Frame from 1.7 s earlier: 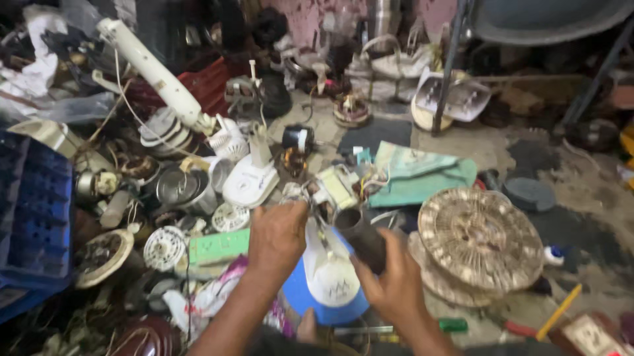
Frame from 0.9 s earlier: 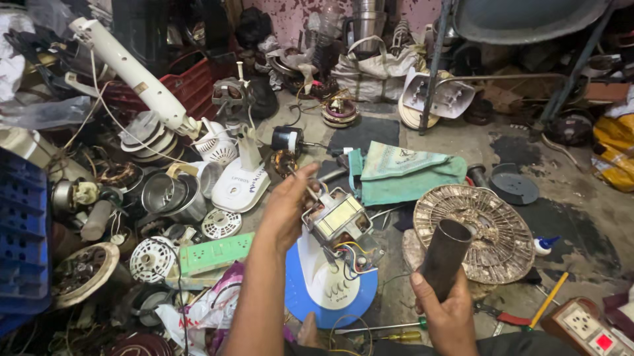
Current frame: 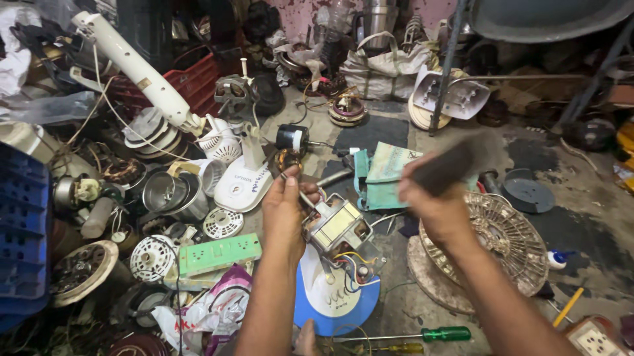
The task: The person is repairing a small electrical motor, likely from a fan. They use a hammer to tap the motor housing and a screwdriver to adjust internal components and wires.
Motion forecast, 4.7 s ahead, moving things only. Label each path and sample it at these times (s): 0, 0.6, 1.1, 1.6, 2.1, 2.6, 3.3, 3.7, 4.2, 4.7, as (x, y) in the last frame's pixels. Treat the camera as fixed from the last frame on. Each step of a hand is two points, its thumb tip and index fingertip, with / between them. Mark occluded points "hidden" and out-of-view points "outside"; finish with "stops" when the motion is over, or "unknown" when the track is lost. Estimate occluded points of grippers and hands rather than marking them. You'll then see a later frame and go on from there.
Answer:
metal fan motor with wires: (337, 226) (334, 229) (345, 217) (344, 203) (338, 193) (331, 212) (331, 204) (326, 200) (327, 202) (322, 204)
dark metal pipe: (446, 166) (435, 209) (422, 305) outside stops
left hand: (290, 178)/(298, 170) (290, 184)/(303, 177) (279, 212)/(282, 211) (286, 248)/(288, 257) (335, 225)/(341, 197) (356, 209)/(342, 172) (332, 203)/(336, 179) (326, 202)/(335, 181) (323, 200)/(332, 180) (320, 199)/(330, 177)
right hand: (390, 197)/(401, 170) (416, 236)/(425, 222) (417, 313)/(435, 294) (369, 242)/(407, 196) (374, 249)/(369, 243) (378, 247)/(379, 238) (381, 222)/(368, 244) (371, 226)/(368, 250) (371, 235)/(371, 224) (390, 222)/(368, 251)

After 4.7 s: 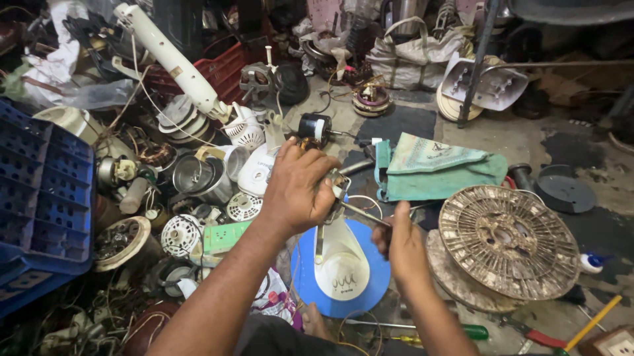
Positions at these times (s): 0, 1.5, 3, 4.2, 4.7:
metal fan motor with wires: (330, 191) (331, 200) (298, 200) (330, 196) (328, 197)
dark metal pipe: (411, 310) (399, 250) (411, 296) (393, 317) (393, 317)
left hand: (325, 185)/(335, 164) (326, 185)/(315, 174) (364, 191)/(366, 192) (332, 177)/(333, 172) (333, 182)/(335, 171)
right hand: (400, 213)/(377, 241) (394, 244)/(390, 242) (400, 307)/(420, 300) (386, 207)/(387, 211) (385, 210)/(385, 218)

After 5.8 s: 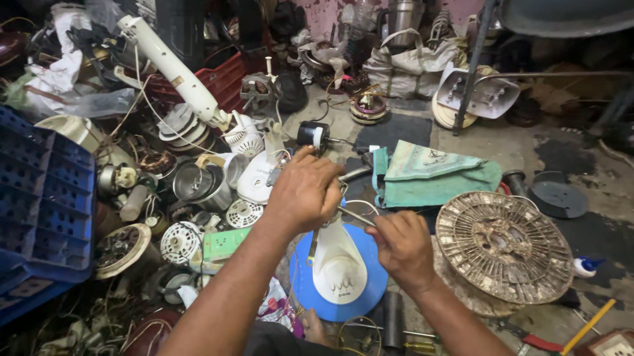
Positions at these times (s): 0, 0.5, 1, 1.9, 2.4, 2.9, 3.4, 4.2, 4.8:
right hand: (369, 229)/(371, 224) (389, 212)/(372, 238) (380, 212)/(372, 239) (364, 227)/(367, 224) (387, 218)/(381, 239) (381, 215)/(376, 236) (380, 216)/(377, 240) (375, 219)/(371, 242) (378, 227)/(379, 228)

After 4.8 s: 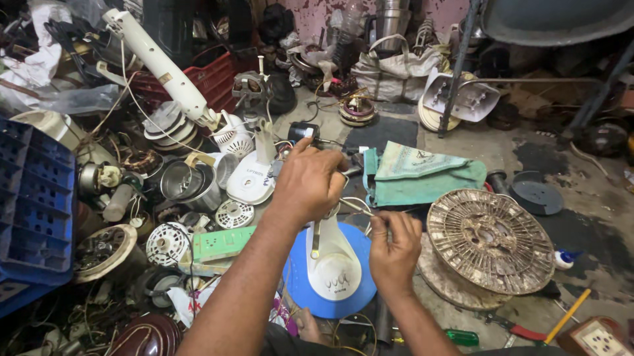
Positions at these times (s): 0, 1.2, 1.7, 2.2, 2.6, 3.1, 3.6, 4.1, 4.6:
metal fan motor with wires: (323, 188) (322, 186) (323, 185) (329, 208) (330, 205) (329, 192) (319, 187) (365, 177) (375, 165)
blue and white fan stand: (333, 271) (333, 271) (333, 271) (333, 271) (333, 271) (334, 266) (352, 239) stops
yellow-handled screwdriver: (400, 338) (400, 338) (400, 338) (400, 338) (400, 338) hidden hidden hidden (386, 340)
left hand: (336, 173)/(342, 168) (338, 171)/(342, 168) (338, 173)/(340, 168) (345, 172)/(332, 167) (347, 167)/(318, 166) (332, 216)/(342, 169) (339, 187)/(324, 154) (377, 134)/(331, 144) (372, 136)/(364, 140)
right hand: (379, 218)/(380, 219) (378, 212)/(373, 227) (380, 211)/(379, 211) (461, 258)/(442, 282) (426, 314)/(430, 317) (325, 256)/(352, 218) (305, 212)/(313, 190) (339, 237)/(333, 213) (401, 344)/(394, 328)

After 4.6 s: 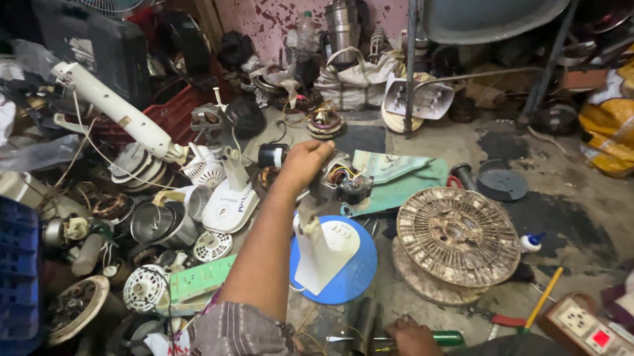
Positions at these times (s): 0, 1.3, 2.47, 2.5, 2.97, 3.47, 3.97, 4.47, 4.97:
metal fan motor with wires: (342, 178) (344, 181) (346, 180) (346, 179) (351, 173) (356, 175) (358, 165) (363, 167) (351, 180)
yellow-handled screwdriver: (384, 349) (364, 252) (338, 215) (336, 214) (350, 213) (342, 208) (369, 203) (390, 197) (338, 215)
left hand: (333, 151)/(328, 155) (324, 151)/(328, 155) (322, 148)/(326, 150) (322, 147)/(326, 149) (325, 144)/(328, 144) (330, 142)/(331, 140) (334, 137)/(333, 133) (349, 134)/(345, 129) (326, 149)/(330, 151)
right hand: (400, 350)/(391, 334) (371, 261)/(368, 243) (362, 238)/(353, 214) (365, 239)/(353, 214) (374, 220)/(375, 219) (359, 213)/(369, 213) (397, 206)/(395, 205) (412, 225)/(417, 236) (355, 227)/(360, 224)

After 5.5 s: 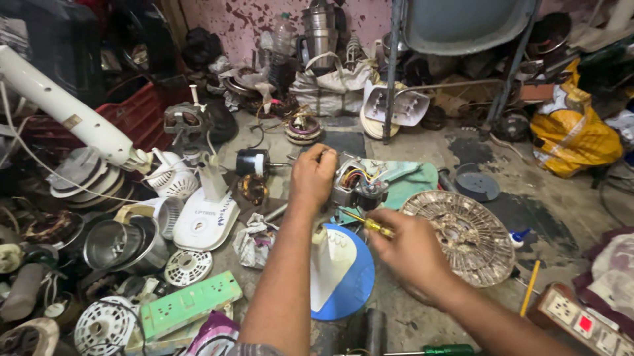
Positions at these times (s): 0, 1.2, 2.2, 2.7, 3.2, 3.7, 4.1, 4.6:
yellow-handled screwdriver: (371, 225) (393, 183) (376, 155) (404, 164) (401, 174) (380, 168) (392, 169) (387, 167)
right hand: (364, 224)/(368, 216) (393, 189)/(389, 177) (403, 164)/(386, 145) (406, 163)/(411, 158) (398, 171)/(401, 167) (391, 168)/(386, 169) (391, 166)/(385, 162) (392, 171)/(385, 167)

